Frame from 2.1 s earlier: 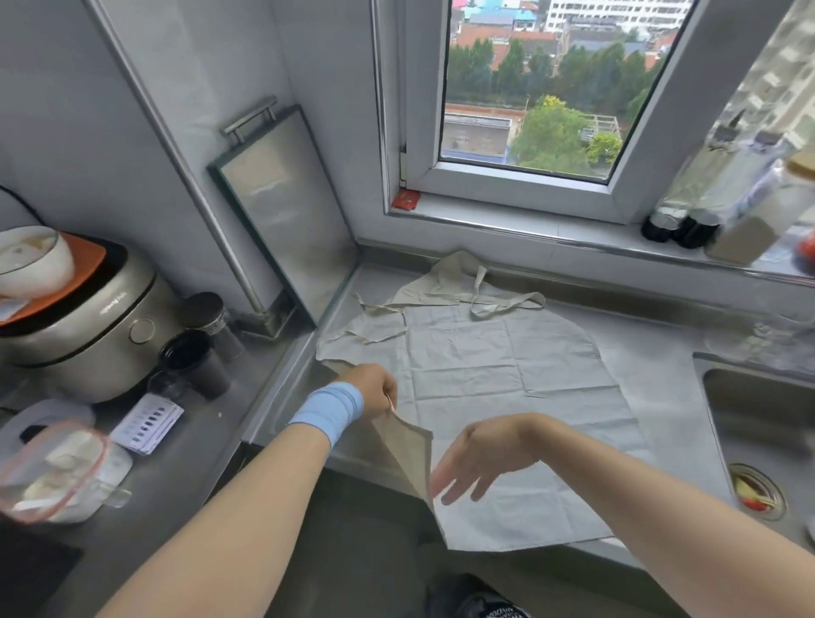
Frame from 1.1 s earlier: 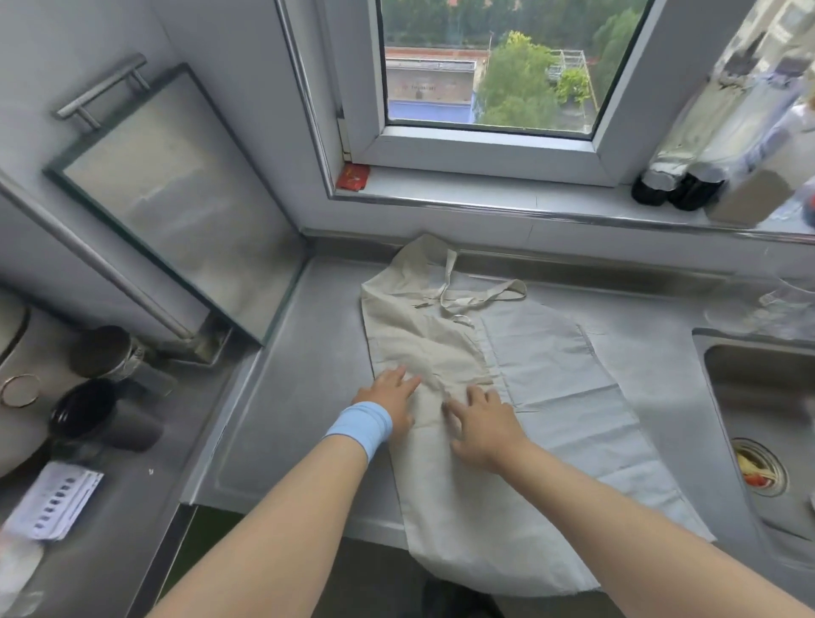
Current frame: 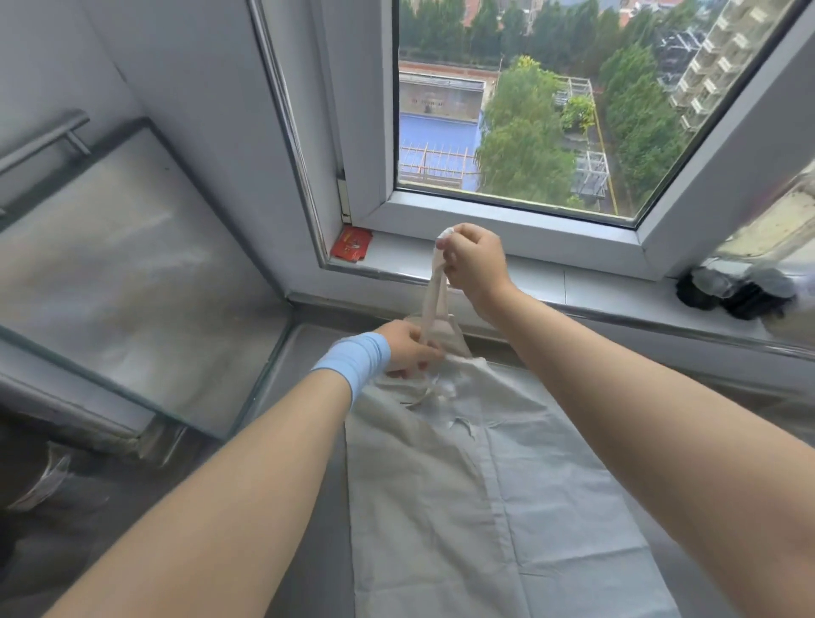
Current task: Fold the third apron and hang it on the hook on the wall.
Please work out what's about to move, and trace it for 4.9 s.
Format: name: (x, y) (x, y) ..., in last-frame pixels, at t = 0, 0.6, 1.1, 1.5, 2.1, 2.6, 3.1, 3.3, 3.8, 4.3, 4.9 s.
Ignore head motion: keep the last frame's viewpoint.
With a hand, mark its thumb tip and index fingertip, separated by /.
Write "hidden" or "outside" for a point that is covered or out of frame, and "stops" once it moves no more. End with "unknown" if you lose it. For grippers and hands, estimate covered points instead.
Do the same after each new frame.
beige printed apron: (465, 478) (439, 461) (427, 463) (426, 436) (458, 472) (463, 516) (452, 515) (456, 525) (458, 540) (466, 602) (390, 589)
left hand: (438, 353)/(437, 356) (332, 302)/(357, 290) (370, 382)/(364, 354) (338, 315)/(338, 332) (381, 459)/(374, 411) (393, 497)/(374, 444) (441, 529)/(425, 467) (437, 553)/(425, 472) outside/(502, 566) (523, 595)/(507, 568) outside
right hand: (443, 246)/(440, 251) (395, 367)/(399, 379) (384, 348)/(386, 354) (375, 306)/(369, 305) (418, 456)/(410, 431) (420, 480)/(428, 431) (458, 515)/(461, 461) (506, 565)/(508, 503) outside/(632, 579) outside outside/(401, 616)

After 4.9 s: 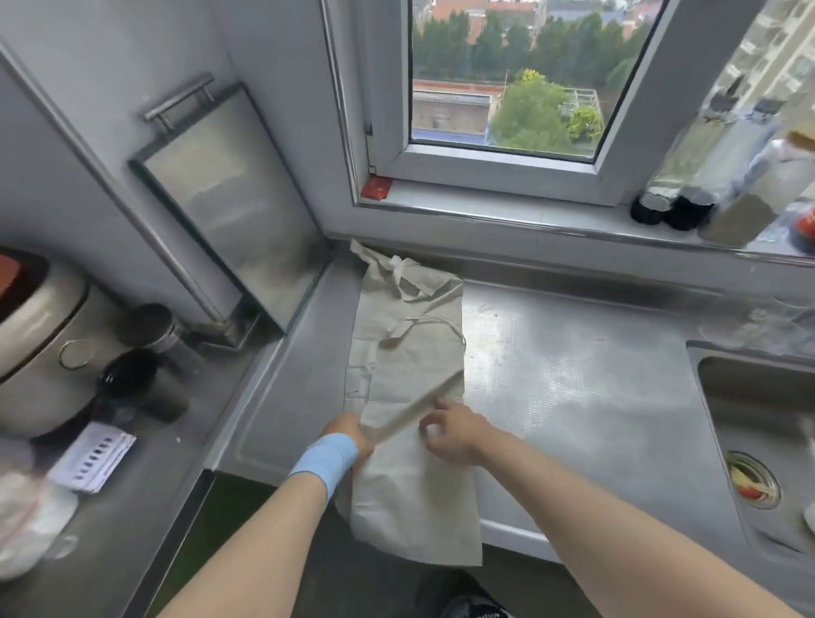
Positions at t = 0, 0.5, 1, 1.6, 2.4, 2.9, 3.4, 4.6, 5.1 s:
beige printed apron: (411, 408) (411, 393) (419, 370) (414, 350) (409, 355) (397, 356) (402, 348) (401, 378) (409, 403)
left hand: (373, 444)/(366, 441) (414, 353)/(418, 329) (443, 302)/(438, 288) (430, 246)/(427, 257) (428, 305)/(431, 298) (325, 279)/(333, 286) (383, 313)/(387, 315) (340, 437)/(337, 427) (373, 534)/(367, 538)
right hand: (425, 436)/(420, 428) (460, 340)/(465, 332) (463, 303)/(456, 291) (437, 322)/(448, 328) (406, 277)/(411, 285) (387, 320)/(381, 302) (420, 292)/(420, 293) (392, 455)/(385, 412) (410, 507)/(398, 452)

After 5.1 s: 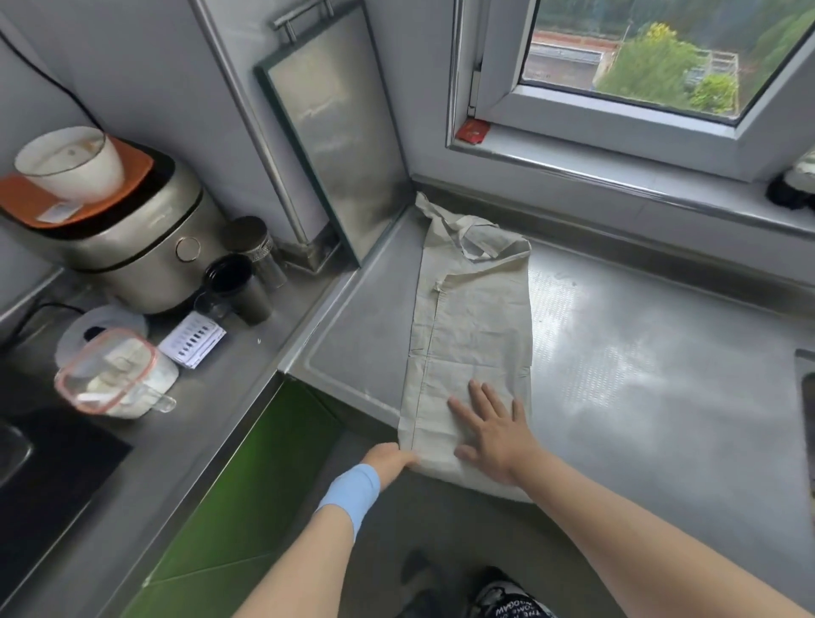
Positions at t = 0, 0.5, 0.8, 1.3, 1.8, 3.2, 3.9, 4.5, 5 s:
beige printed apron: (471, 350) (486, 354) (509, 339) (483, 318) (476, 315) (481, 313) (481, 290) (471, 287) (469, 295)
left hand: (418, 459)/(411, 462) (449, 424)/(458, 425) (459, 381)/(472, 386) (462, 277)/(462, 283) (450, 342)/(458, 302) (460, 219)/(465, 220) (463, 212)/(449, 228) (444, 261)/(439, 259) (459, 266)/(474, 257)
right hand: (456, 444)/(453, 394) (465, 498)/(465, 408) (540, 422)/(538, 428) (515, 285)/(499, 264) (492, 349)/(495, 315) (529, 260)/(522, 261) (531, 232)/(555, 213) (440, 200)/(441, 209) (494, 279)/(489, 285)

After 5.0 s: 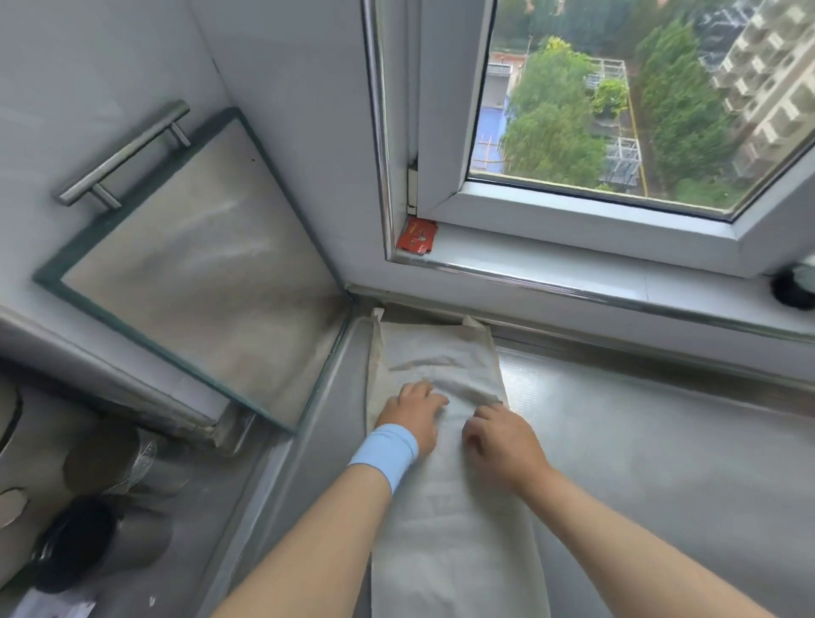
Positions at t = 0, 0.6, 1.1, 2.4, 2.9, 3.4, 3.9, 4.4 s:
beige printed apron: (448, 465) (457, 484) (455, 477) (451, 481) (446, 507) (449, 526) (456, 530) (463, 569)
left hand: (430, 421)/(445, 400) (462, 393)/(476, 387) (466, 362)/(468, 342) (405, 446)/(418, 427) (448, 597)/(445, 577) outside outside (415, 563)/(397, 567)
right hand: (478, 439)/(472, 446) (516, 421)/(511, 425) (491, 393)/(488, 390) (474, 437)/(466, 397) outside/(500, 609) outside outside (523, 551)/(529, 551)

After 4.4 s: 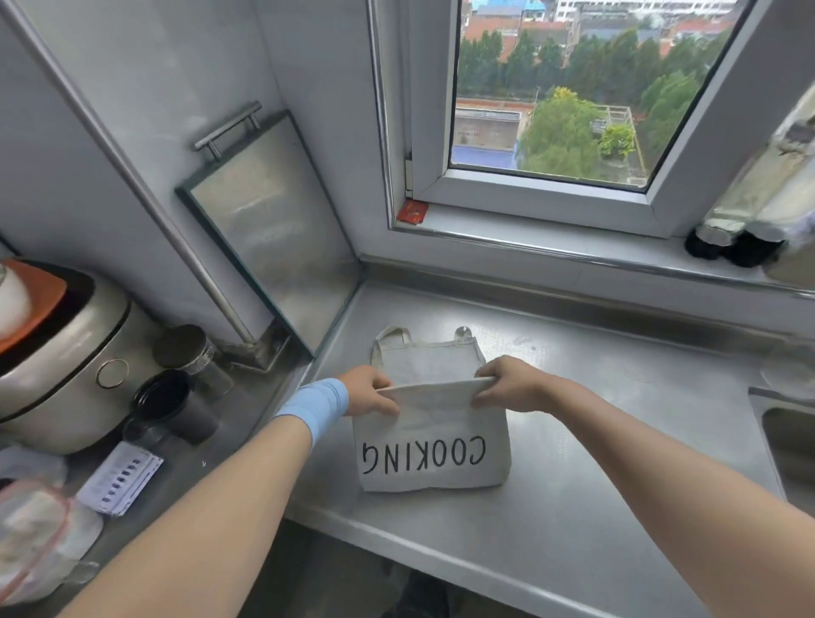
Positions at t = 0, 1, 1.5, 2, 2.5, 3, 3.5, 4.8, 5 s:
beige printed apron: (433, 414) (434, 383) (429, 392) (422, 362) (422, 361) (422, 359) (420, 360) (420, 349) (420, 348)
left hand: (399, 411)/(386, 409) (438, 380)/(431, 363) (414, 408)/(411, 375) (413, 366)/(397, 387) (383, 353)/(375, 360) (428, 363)/(428, 337) (389, 363)/(401, 348) (403, 359)/(406, 352) (405, 366)/(400, 351)
right hand: (477, 404)/(481, 404) (461, 349)/(455, 327) (442, 409)/(437, 382) (448, 362)/(459, 369) (445, 342)/(453, 336) (439, 344)/(434, 330) (448, 366)/(435, 350) (444, 349)/(443, 354) (443, 362)/(450, 355)

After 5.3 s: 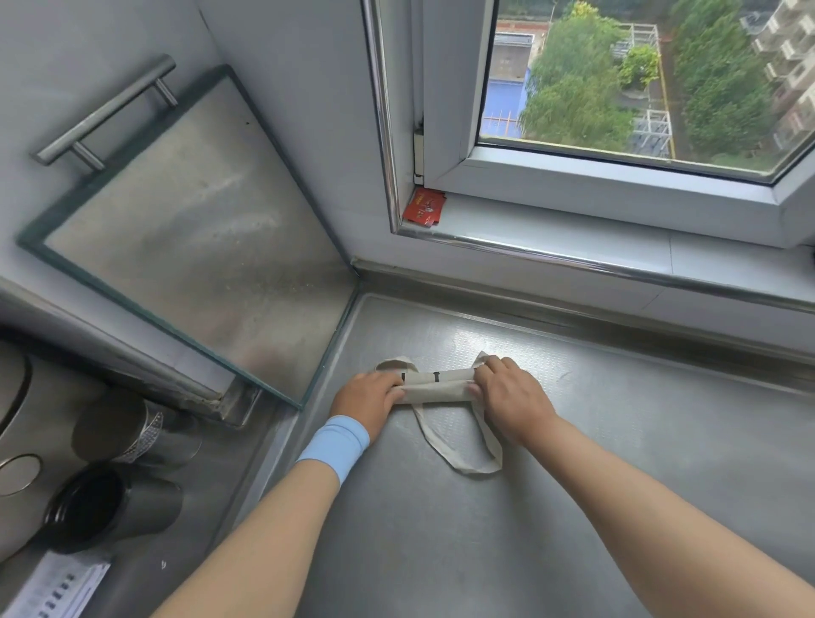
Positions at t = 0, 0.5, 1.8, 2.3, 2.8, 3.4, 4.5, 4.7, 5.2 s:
beige printed apron: (438, 387) (439, 381) (455, 405) (456, 461) (282, 359) (152, 191) outside (290, 336) (251, 314)
left hand: (401, 386)/(399, 384) (410, 389)/(421, 381) (455, 455)/(478, 429) (503, 579)/(499, 477) (349, 463)/(376, 409) (139, 148)/(238, 203) outside (217, 448)/(286, 416) (297, 322)/(305, 307)
right hand: (469, 383)/(485, 390) (488, 387)/(467, 374) (508, 413)/(464, 343) (523, 401)/(500, 359) (332, 301)/(276, 294) (68, 60)/(158, 68) (278, 260)/(327, 297) (334, 171)/(370, 222) (367, 264)/(352, 286)

